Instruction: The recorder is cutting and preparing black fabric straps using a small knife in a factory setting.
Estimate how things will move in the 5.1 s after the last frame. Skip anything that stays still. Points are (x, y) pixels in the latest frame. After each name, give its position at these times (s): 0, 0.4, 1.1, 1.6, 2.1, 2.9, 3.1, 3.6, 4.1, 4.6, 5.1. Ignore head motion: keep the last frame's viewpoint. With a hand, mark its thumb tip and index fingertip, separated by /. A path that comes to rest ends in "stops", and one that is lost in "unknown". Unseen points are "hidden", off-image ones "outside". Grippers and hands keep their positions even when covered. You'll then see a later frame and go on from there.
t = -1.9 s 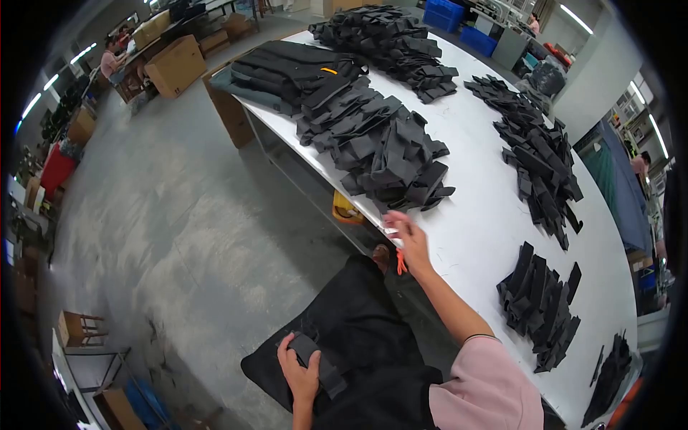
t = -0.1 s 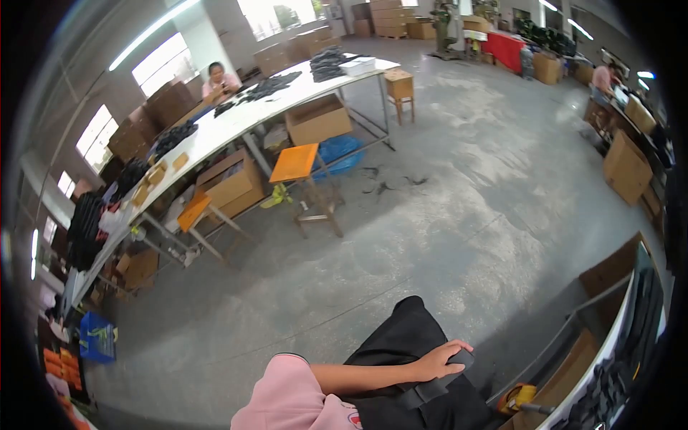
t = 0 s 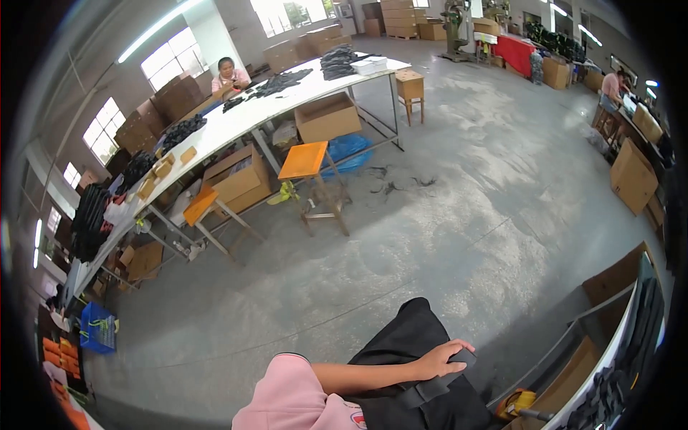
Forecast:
thread snips with orange cord: hidden (481, 383) (476, 388) (482, 386) (478, 386) (476, 388) (477, 387) (474, 386) (477, 393) (488, 404) (461, 413)
black looped fabric strap: (435, 382) (439, 390) (436, 397) (436, 397) (435, 400) (433, 402) (434, 402) (433, 402) (429, 405) (429, 391) (441, 391)
left hand: (464, 367)/(467, 357) (462, 379)/(460, 370) (456, 391)/(460, 377) (453, 386)/(453, 378) (454, 392)/(453, 382) (451, 392)/(446, 385) (450, 392)/(453, 382) (448, 392)/(450, 381) (449, 394)/(446, 385) (454, 378)/(469, 365) (457, 389)/(469, 385)
right hand: outside (491, 373)/(486, 369) (472, 378)/(468, 373) (470, 380)/(468, 382) (468, 382)/(467, 386) (468, 385)/(467, 390) (467, 384)/(468, 389) (465, 383)/(465, 388) (467, 387)/(465, 392) (478, 394)/(475, 395) (453, 417)/(470, 415)

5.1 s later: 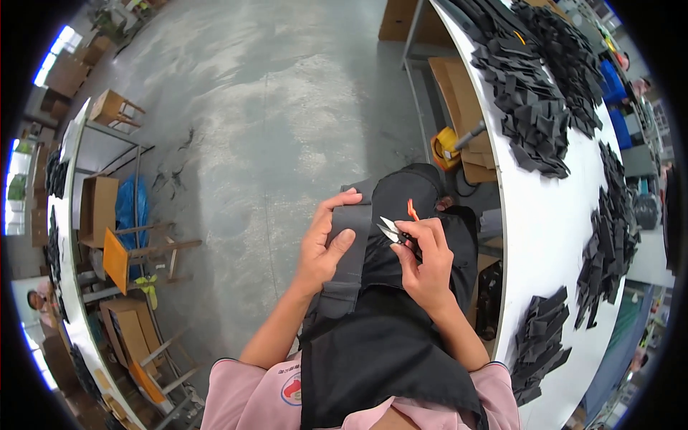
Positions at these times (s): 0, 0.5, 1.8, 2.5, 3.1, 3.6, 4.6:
thread snips with orange cord: (396, 233) (419, 247) (424, 231) (422, 230) (431, 248) (418, 275) (468, 234)
black looped fabric strap: (347, 249) (386, 245) (406, 230) (404, 224) (410, 198) (411, 210) (401, 207)
left hand: (354, 230)/(360, 211) (392, 241)/(396, 221) (412, 235)/(411, 226) (411, 230)/(409, 225) (406, 180)/(401, 197) (410, 176)/(416, 173) (398, 190)/(406, 187)
right hand: (396, 243)/(402, 225) (417, 255)/(427, 238) (427, 238)/(433, 227) (425, 235)/(431, 225) (418, 248)/(426, 228) (413, 270)/(410, 251) (439, 238)/(442, 240)

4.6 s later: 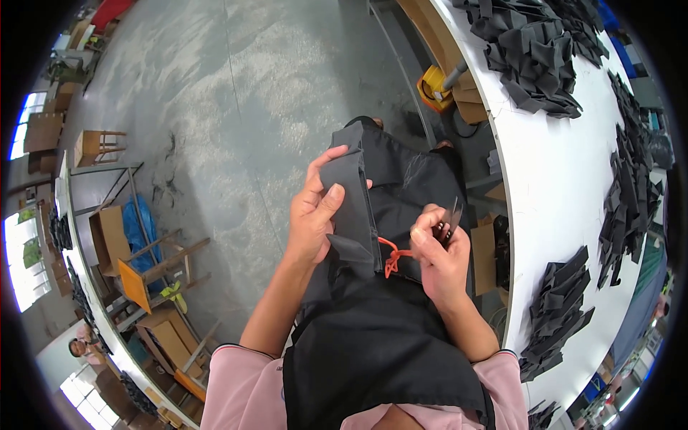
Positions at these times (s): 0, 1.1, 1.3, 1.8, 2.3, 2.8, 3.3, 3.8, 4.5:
thread snips with orange cord: (448, 224) (423, 219) (431, 198) (420, 203) (410, 213) (415, 189) (420, 242) (405, 242) (393, 248)
black looped fabric strap: (353, 202) (365, 200) (375, 206) (375, 204) (377, 208) (390, 219) (369, 221) (370, 229) (377, 232)
left hand: (342, 182)/(357, 173) (357, 174)/(345, 194) (362, 185)/(347, 201) (381, 213)/(373, 213) (381, 213)/(371, 218) (375, 218)/(391, 215) (370, 199)/(376, 203) (372, 207)/(380, 212) (374, 208)/(369, 232)
right hand: (408, 235)/(413, 236) (397, 225)/(400, 222) (409, 205)/(408, 216) (403, 211)/(413, 195) (414, 224)/(422, 207) (388, 196)/(395, 198) (419, 250)/(424, 234) (410, 251)/(412, 236) (400, 257)/(404, 244)

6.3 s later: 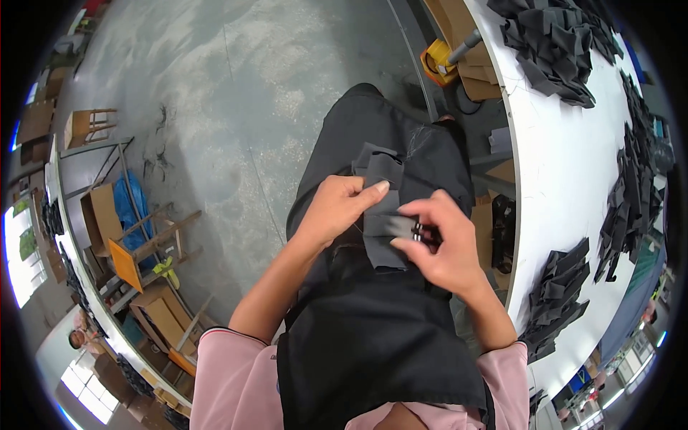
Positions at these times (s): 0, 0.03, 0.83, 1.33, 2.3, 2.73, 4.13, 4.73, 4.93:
thread snips with orange cord: (411, 229) (409, 242) (451, 226) (451, 191) (472, 199) (464, 215) (407, 172) (420, 179) (412, 202)
black looped fabric strap: (381, 209) (384, 209) (402, 199) (412, 173) (415, 179) (399, 173) (384, 193) (392, 214) (409, 202)
left hand: (381, 189)/(374, 206) (383, 191)/(374, 209) (403, 181)/(375, 198) (381, 214)/(419, 172) (387, 178)/(380, 151) (390, 182)/(384, 138) (380, 205)/(371, 190) (375, 200)/(383, 198) (372, 197)/(379, 197)
right hand: (404, 236)/(407, 220) (399, 243)/(402, 226) (423, 220)/(424, 220) (421, 198)/(433, 202) (442, 196)/(441, 192) (433, 222)/(431, 212) (426, 181)/(426, 177) (412, 190)/(425, 168) (417, 212)/(423, 194)

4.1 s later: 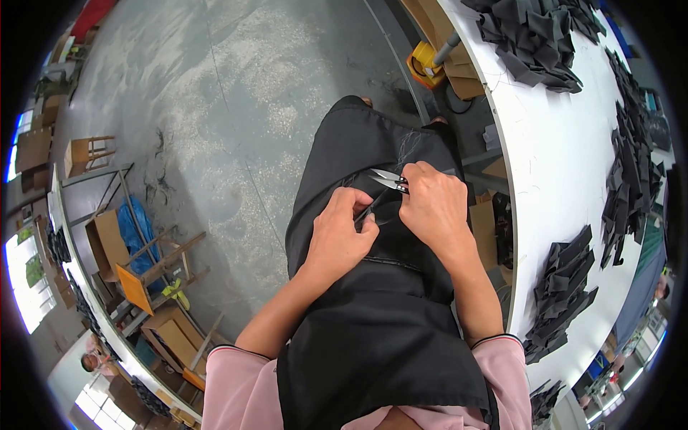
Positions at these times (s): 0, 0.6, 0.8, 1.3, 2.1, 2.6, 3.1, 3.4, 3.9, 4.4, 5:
thread snips with orange cord: (394, 182) (408, 187) (400, 211) (391, 211) (398, 209) (489, 194) (516, 179) (542, 204) (560, 299) (551, 298) (580, 267)
black looped fabric strap: (375, 203) (385, 224) (401, 211) (403, 211) (407, 197) (423, 179) (449, 163) (497, 117) (542, 53) stops
black looped fabric strap: hidden hidden hidden hidden hidden hidden hidden hidden hidden (564, 272) (584, 251)
left hand: (372, 216)/(362, 203) (367, 211)/(374, 208) (363, 209)/(370, 208) (368, 205)/(372, 200) (368, 202)/(368, 198) (403, 180)/(401, 179) (451, 158)/(448, 156) (499, 116)/(495, 115) (560, 65)/(570, 43) unknown
right hand: (414, 188)/(414, 185) (401, 199)/(412, 176) (408, 220)/(411, 202) (402, 223)/(403, 203) (404, 218)/(410, 205) (474, 190)/(499, 169) (505, 172)/(504, 179) (541, 194)/(536, 180) (564, 285)/(564, 281) (558, 275)/(570, 284) (578, 257)/(580, 250)

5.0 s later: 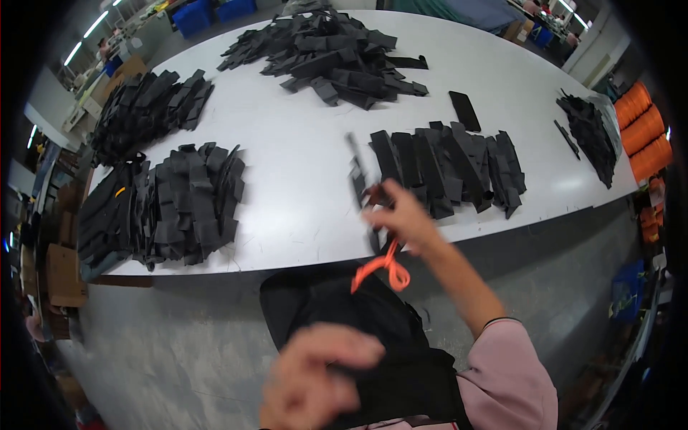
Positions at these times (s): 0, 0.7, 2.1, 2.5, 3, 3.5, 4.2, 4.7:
thread snips with orange cord: (382, 202) (305, 290) (296, 324) (303, 330) (303, 322) (310, 326) (313, 324) (312, 333)
black looped fabric strap: (364, 199) (288, 304) (299, 344) (300, 350) (311, 348) (303, 349) (308, 348) (303, 351)
left hand: (343, 384)/(339, 382) (294, 317)/(269, 293) (267, 322)/(293, 329) (273, 323)/(297, 334) (293, 321)/(308, 331) (277, 320)/(298, 329) stops
right hand: (363, 217)/(368, 197) (292, 316)/(292, 298) (310, 322)/(292, 318) (312, 335)/(299, 325) (306, 327)/(294, 317) (322, 325)/(305, 320) (320, 327)/(309, 319) (319, 333)/(310, 328)

